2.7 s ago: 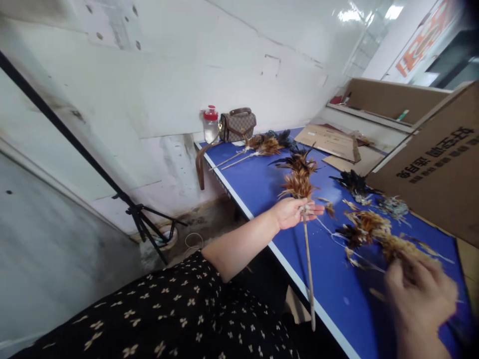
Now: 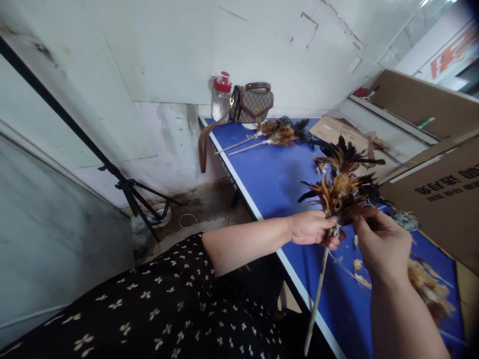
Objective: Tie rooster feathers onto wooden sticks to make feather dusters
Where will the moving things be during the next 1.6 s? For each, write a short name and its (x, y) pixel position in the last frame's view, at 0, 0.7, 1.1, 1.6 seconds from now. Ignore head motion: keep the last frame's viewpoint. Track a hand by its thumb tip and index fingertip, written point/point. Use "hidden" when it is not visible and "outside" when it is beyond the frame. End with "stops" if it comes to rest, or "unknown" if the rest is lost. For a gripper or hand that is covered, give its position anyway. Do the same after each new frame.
white binding string: hidden (343, 226) (341, 243) (349, 234)
left hand: (347, 220)/(340, 230) (348, 219)/(339, 229) (339, 222)/(349, 237) (350, 229)/(342, 245)
right hand: (352, 212)/(349, 212) (349, 221)/(341, 224) (344, 250)/(344, 251) (359, 237)/(359, 241)

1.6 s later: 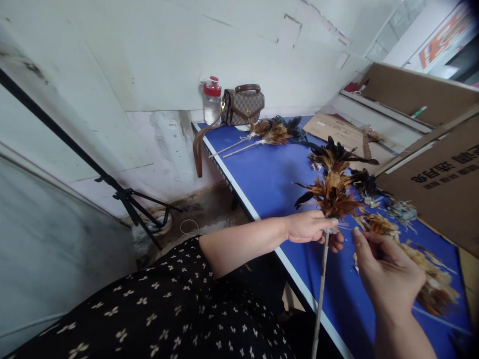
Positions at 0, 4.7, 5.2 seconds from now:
feather duster on wooden stick: (329, 216) (365, 247) (356, 243)
white binding string: (347, 227) (452, 336) (452, 336)
left hand: (347, 221)/(340, 239) (337, 243)/(348, 239) (332, 243)/(339, 233)
right hand: (355, 230)/(357, 234) (373, 264)/(371, 261) unknown

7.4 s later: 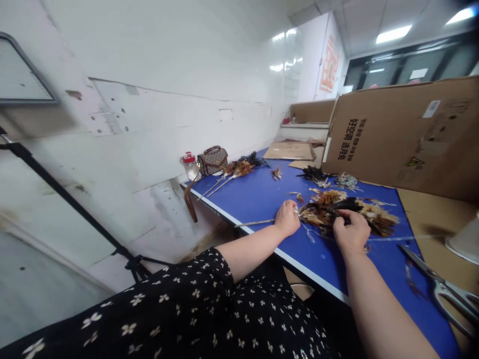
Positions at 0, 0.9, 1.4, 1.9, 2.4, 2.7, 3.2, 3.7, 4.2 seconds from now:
left hand: (293, 214)/(297, 207) (298, 216)/(301, 215) (299, 217)/(301, 214) (301, 217)/(302, 214) (301, 218)/(302, 215) (301, 217)/(302, 215) (301, 216)/(302, 215) (300, 215)/(301, 213) (298, 225)/(296, 217)
right hand: (340, 218)/(338, 212) (347, 221)/(344, 218) (347, 223)/(344, 219) (348, 227)/(346, 220) (348, 226)/(345, 220) (346, 225)/(343, 220) (343, 220)/(339, 218) (337, 212)/(337, 219) (342, 214)/(342, 221)

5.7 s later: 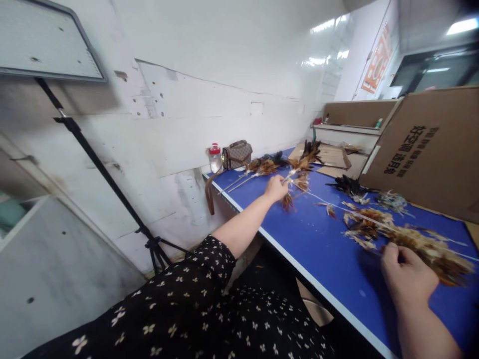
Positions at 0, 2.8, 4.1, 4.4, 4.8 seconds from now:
feather duster on wooden stick: (295, 172) (317, 159) (326, 164) (337, 169) (345, 180)
large metal scissors: hidden (404, 299) hidden (312, 263) (313, 263)
white binding string: (359, 214) (392, 248) stops
left hand: (285, 184)/(286, 182) (298, 184)/(301, 184) (302, 188)/(305, 188) (311, 194)/(313, 192) (317, 202)/(319, 200)
right hand: (389, 246)/(386, 254) (387, 299)/(389, 325) unknown

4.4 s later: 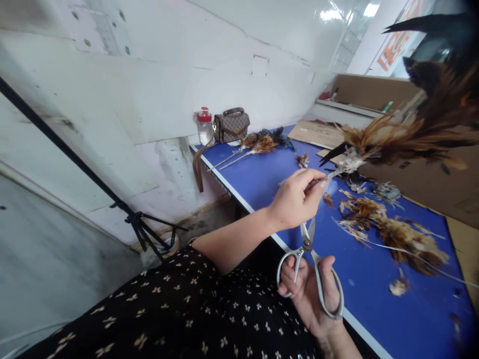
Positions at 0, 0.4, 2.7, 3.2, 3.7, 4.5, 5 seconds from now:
feather duster on wooden stick: (361, 156) (366, 171) (262, 159) stops
large metal scissors: (309, 254) (311, 255) hidden hidden hidden (475, 302) hidden
small brown feather tuft: hidden (285, 188) (299, 189) stops
small bunch of tan feathers: hidden hidden hidden (323, 195) (354, 217) (369, 241) (358, 233)
white binding string: (400, 251) (400, 251) (400, 251) (377, 238) (447, 248) stops
left hand: (324, 183)/(326, 182) (330, 194)/(331, 192) (290, 188)/(291, 189) (315, 194)/(320, 191) (338, 211)/(349, 206) (366, 239)/(368, 246) (352, 238)/(353, 235)

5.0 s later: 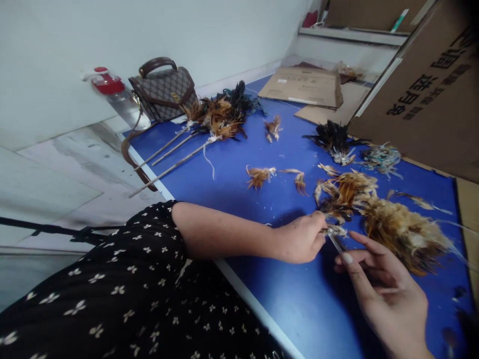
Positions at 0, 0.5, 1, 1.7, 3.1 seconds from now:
short white ribbon piece: (337, 245) (353, 245) (344, 257) (331, 275) hidden
left hand: (325, 239)/(327, 234) (323, 228)/(321, 228) (326, 229)/(321, 232) (340, 245)/(333, 242) (330, 249)/(329, 248)
right hand: (343, 253)/(349, 235) (372, 263)/(380, 244) unknown

